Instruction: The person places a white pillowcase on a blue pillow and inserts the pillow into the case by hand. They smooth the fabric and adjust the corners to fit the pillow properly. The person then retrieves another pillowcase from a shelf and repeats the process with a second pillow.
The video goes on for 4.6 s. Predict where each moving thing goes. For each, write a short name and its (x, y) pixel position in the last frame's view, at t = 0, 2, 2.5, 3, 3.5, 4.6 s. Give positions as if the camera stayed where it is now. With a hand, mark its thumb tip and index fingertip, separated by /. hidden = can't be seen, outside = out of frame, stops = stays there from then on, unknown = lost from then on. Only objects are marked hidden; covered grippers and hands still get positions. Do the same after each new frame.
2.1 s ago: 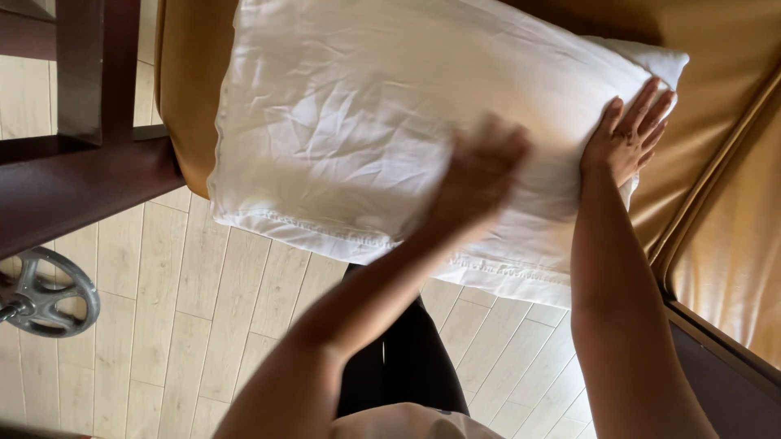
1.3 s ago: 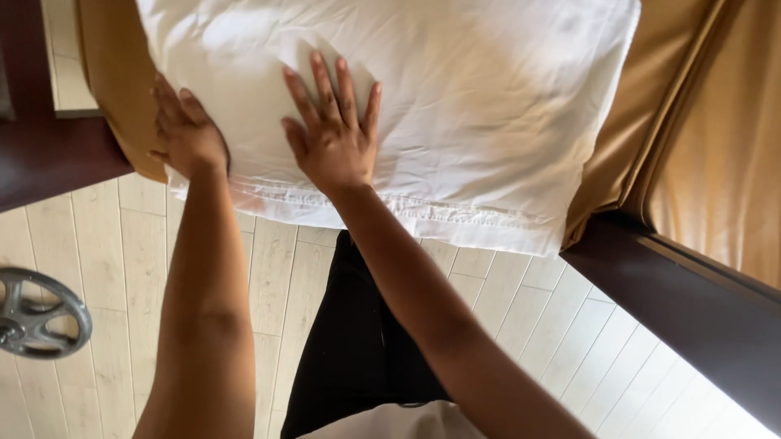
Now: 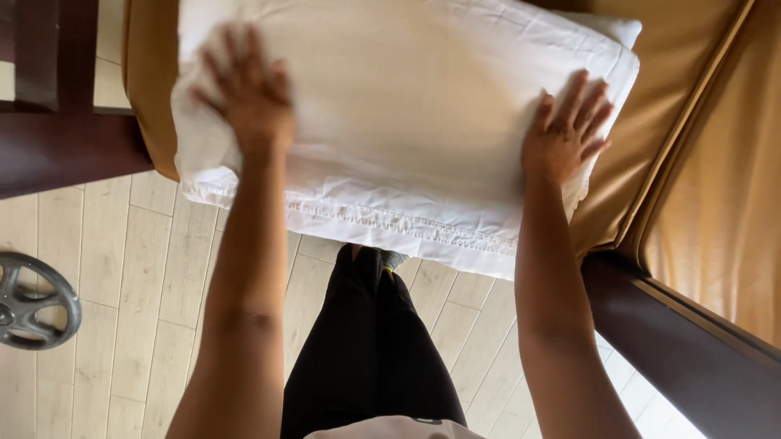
white pillowcase: (397, 128) outside (392, 119) (402, 99) (403, 100) (400, 123)
left hand: (282, 66)/(250, 33) outside (167, 149)/(182, 143) (181, 65)/(189, 66) (118, 89)/(95, 44) (225, 152)/(200, 125)
right hand: (543, 93)/(583, 70) (706, 168)/(705, 142) (586, 254)/(572, 241) (612, 193)/(606, 179) (647, 222)/(674, 191) (514, 171)/(552, 150)

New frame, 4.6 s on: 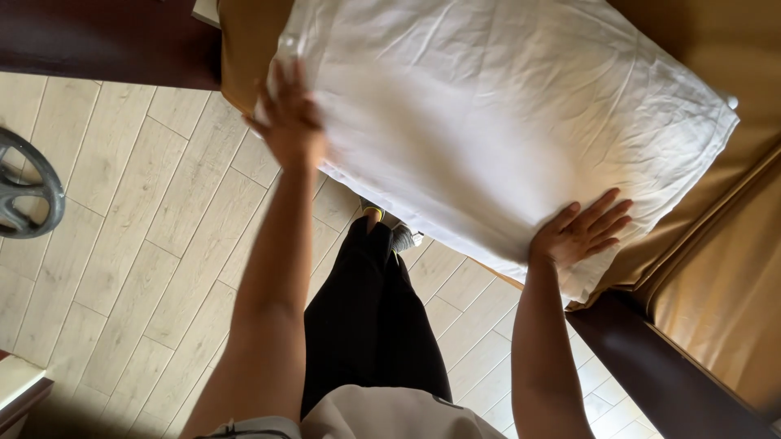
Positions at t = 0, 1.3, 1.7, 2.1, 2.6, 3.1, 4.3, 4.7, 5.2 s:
white pillowcase: (488, 122) (490, 118) (481, 122) (504, 124) (503, 122) (509, 115) (490, 113) (489, 113) (498, 115)
white pillow: (433, 229) hidden hidden hidden hidden hidden hidden hidden (445, 216)
left hand: (302, 98)/(284, 62) (441, 48)/(441, 13) (602, 161)/(620, 134) outside outside (532, 41)/outside (317, 100)/(258, 94) (329, 72)/(285, 49) outside
right hand: (578, 200)/(617, 190) (642, 166)/(676, 169) (642, 175)/(678, 177) (651, 169)/(692, 171) (570, 41)/(603, 15) (647, 141)/(671, 129) (517, 261)/(551, 226) (560, 253)/(601, 264) (636, 201)/(629, 213)

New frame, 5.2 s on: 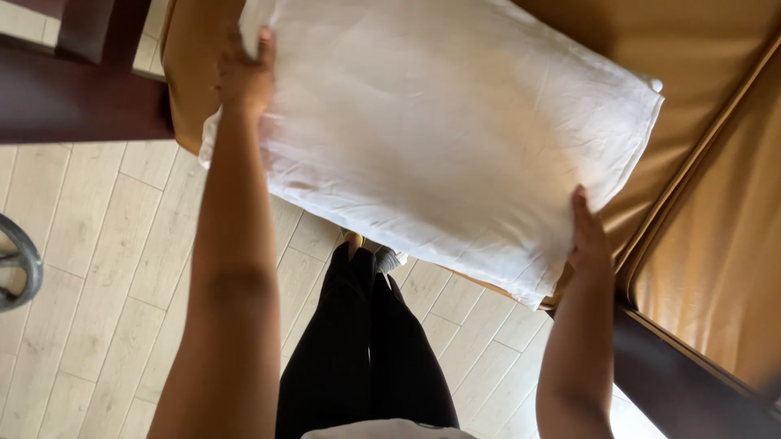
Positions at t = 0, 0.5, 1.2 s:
white pillowcase: (439, 128) (427, 145) (227, 334)
white pillow: (397, 232) (396, 246) (232, 351)
left hand: (265, 34)/(219, 20) (279, 77)/(251, 81) (52, 323)/(88, 326)
right hand: (587, 191)/(588, 204) (563, 189)/(586, 211) (350, 338)/(353, 318)

